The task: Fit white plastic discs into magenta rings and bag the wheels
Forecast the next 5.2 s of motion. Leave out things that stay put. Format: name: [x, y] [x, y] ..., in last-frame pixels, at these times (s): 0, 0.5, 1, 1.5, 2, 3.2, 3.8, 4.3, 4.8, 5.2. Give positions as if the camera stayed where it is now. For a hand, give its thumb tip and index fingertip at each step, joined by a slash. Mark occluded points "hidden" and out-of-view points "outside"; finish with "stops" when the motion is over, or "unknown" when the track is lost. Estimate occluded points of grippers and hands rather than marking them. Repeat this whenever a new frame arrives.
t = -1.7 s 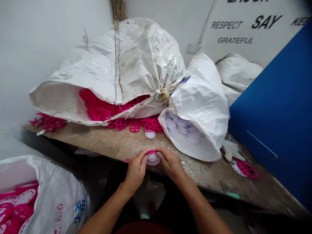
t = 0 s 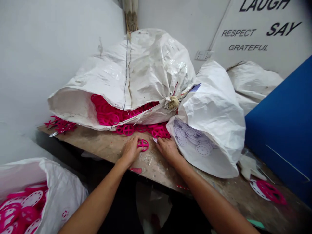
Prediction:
magenta spoked ring: [142, 146] [156, 160] [160, 166] [155, 169] hidden hidden hidden hidden hidden hidden
white perforated disc: [157, 140] [162, 156] [162, 169] [155, 171] hidden hidden hidden hidden hidden hidden
magenta spoked ring: hidden hidden hidden hidden hidden hidden hidden hidden [140, 137] [148, 142]
left hand: [143, 148]/[143, 142] [156, 160]/[155, 154] [158, 166]/[159, 159] [153, 174]/[149, 164] [124, 140]/[123, 136] [155, 162]/[158, 158] [163, 173]/[159, 163] [104, 170]/[90, 151] [131, 132]/[130, 128] [148, 142]/[148, 135]
right hand: [158, 144]/[158, 143] [165, 159]/[163, 150] [166, 161]/[162, 158] [166, 165]/[163, 156] [198, 153]/[199, 148] [164, 165]/[162, 156] [164, 172]/[162, 162] [183, 142]/[183, 139] [185, 145]/[183, 146] [183, 145]/[183, 143]

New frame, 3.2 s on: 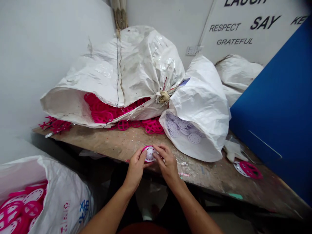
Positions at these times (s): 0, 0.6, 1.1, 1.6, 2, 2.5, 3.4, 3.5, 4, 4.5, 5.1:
magenta spoked ring: hidden hidden hidden [135, 132] [142, 135] [148, 148] [157, 153] [157, 152] [123, 151] hidden hidden
white perforated disc: hidden hidden hidden hidden hidden [169, 145] [158, 155] [158, 153] [123, 152] hidden hidden
left hand: [147, 151]/[150, 148] [154, 159]/[151, 152] [98, 157]/[85, 143] [126, 128]/[124, 124] [142, 136]/[141, 129] [148, 143]/[144, 143] [154, 154]/[154, 148] [156, 156]/[155, 149] [120, 160]/[118, 150] [150, 136]/[152, 133] [152, 147]/[153, 144]
right hand: [156, 153]/[153, 145] [155, 159]/[154, 151] [174, 133]/[175, 131] [176, 136]/[175, 137] [174, 136]/[175, 134] [175, 146]/[174, 141] [164, 149]/[161, 149] [164, 151]/[161, 148] [170, 146]/[168, 140] [189, 140]/[189, 138] [161, 148]/[158, 141]

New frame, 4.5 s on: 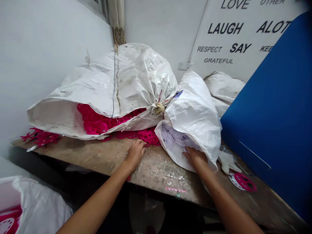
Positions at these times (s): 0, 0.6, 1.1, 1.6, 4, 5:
magenta spoked ring: hidden [149, 164] [152, 166] outside hidden hidden
white perforated disc: hidden [151, 164] [152, 168] outside hidden hidden
left hand: [145, 148]/[148, 145] [147, 162]/[148, 158] [153, 173]/[151, 164] [71, 191]/[64, 177] [141, 141]/[142, 135] [138, 155]/[137, 149]
right hand: [184, 152]/[185, 150] [156, 162]/[154, 155] [157, 169]/[155, 161] [180, 156]/[179, 151] unknown

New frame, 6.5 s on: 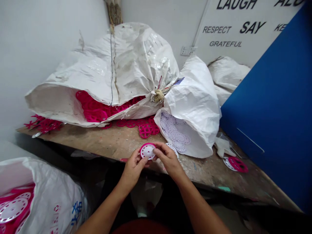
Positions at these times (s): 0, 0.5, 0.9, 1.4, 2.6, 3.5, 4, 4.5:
magenta spoked ring: [148, 150] [26, 170] hidden hidden hidden hidden hidden hidden
white perforated disc: [148, 152] [22, 171] hidden hidden hidden hidden hidden hidden
magenta spoked ring: hidden hidden [144, 131] [154, 142] hidden hidden hidden hidden
white perforated disc: [172, 150] [172, 150] [170, 149] [155, 142] hidden hidden hidden hidden
magenta spoked ring: hidden hidden hidden hidden hidden [151, 147] [148, 153] hidden
white perforated disc: hidden hidden hidden hidden [173, 154] [153, 149] [148, 155] hidden
left hand: [148, 155]/[148, 148] [79, 164]/[73, 151] [149, 137]/[151, 136] [149, 142]/[149, 140] unknown
right hand: [154, 151]/[151, 145] [166, 149]/[163, 145] [172, 151]/[172, 143] [161, 141]/[159, 136] [177, 145]/[175, 144] [159, 146]/[156, 141] [151, 156]/[150, 147] [167, 148]/[167, 142]

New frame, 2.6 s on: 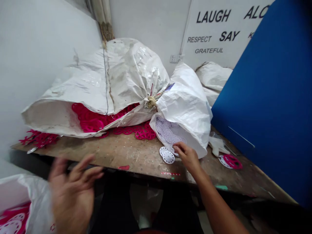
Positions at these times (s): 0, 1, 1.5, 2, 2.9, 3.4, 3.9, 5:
magenta spoked ring: hidden [146, 152] [144, 158] hidden hidden hidden hidden hidden
white perforated disc: [168, 157] [148, 154] [144, 160] hidden hidden hidden hidden hidden
magenta spoked ring: hidden [140, 137] [140, 137] [140, 137] [143, 153] [143, 156] hidden hidden
white perforated disc: [164, 151] [164, 151] [164, 151] [165, 151] [144, 155] [142, 158] hidden hidden
magenta spoked ring: hidden hidden hidden hidden [150, 135] [150, 135] [150, 135] [145, 155]
right hand: [171, 148]/[169, 147] [153, 150]/[150, 146] [147, 161]/[146, 152] [163, 151]/[163, 146] [150, 152]/[145, 147] [145, 158]/[143, 152] [172, 146]/[172, 142] [150, 153]/[148, 149]

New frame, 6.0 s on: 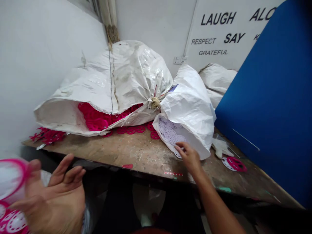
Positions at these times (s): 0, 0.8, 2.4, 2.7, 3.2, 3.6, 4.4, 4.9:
magenta spoked ring: [155, 135] [158, 146] [56, 171] hidden hidden hidden hidden hidden
white perforated disc: [178, 153] [168, 143] [54, 172] hidden hidden hidden hidden hidden
magenta spoked ring: hidden hidden hidden hidden [142, 139] [146, 154] [56, 161] hidden
white perforated disc: hidden hidden hidden [180, 151] [168, 143] [149, 156] [53, 162] hidden
left hand: [55, 175]/[53, 157] [153, 153]/[160, 153] [83, 171]/[75, 158] [131, 141]/[132, 137] [138, 139]/[139, 141] [145, 152]/[147, 149] [89, 164]/[84, 153] [123, 132]/[123, 131]
right hand: [175, 147]/[174, 145] [171, 141]/[173, 143] [170, 151]/[168, 150] [181, 152]/[182, 146] [169, 144]/[170, 137] [153, 153]/[148, 148] [171, 141]/[170, 138] [181, 143]/[179, 141]

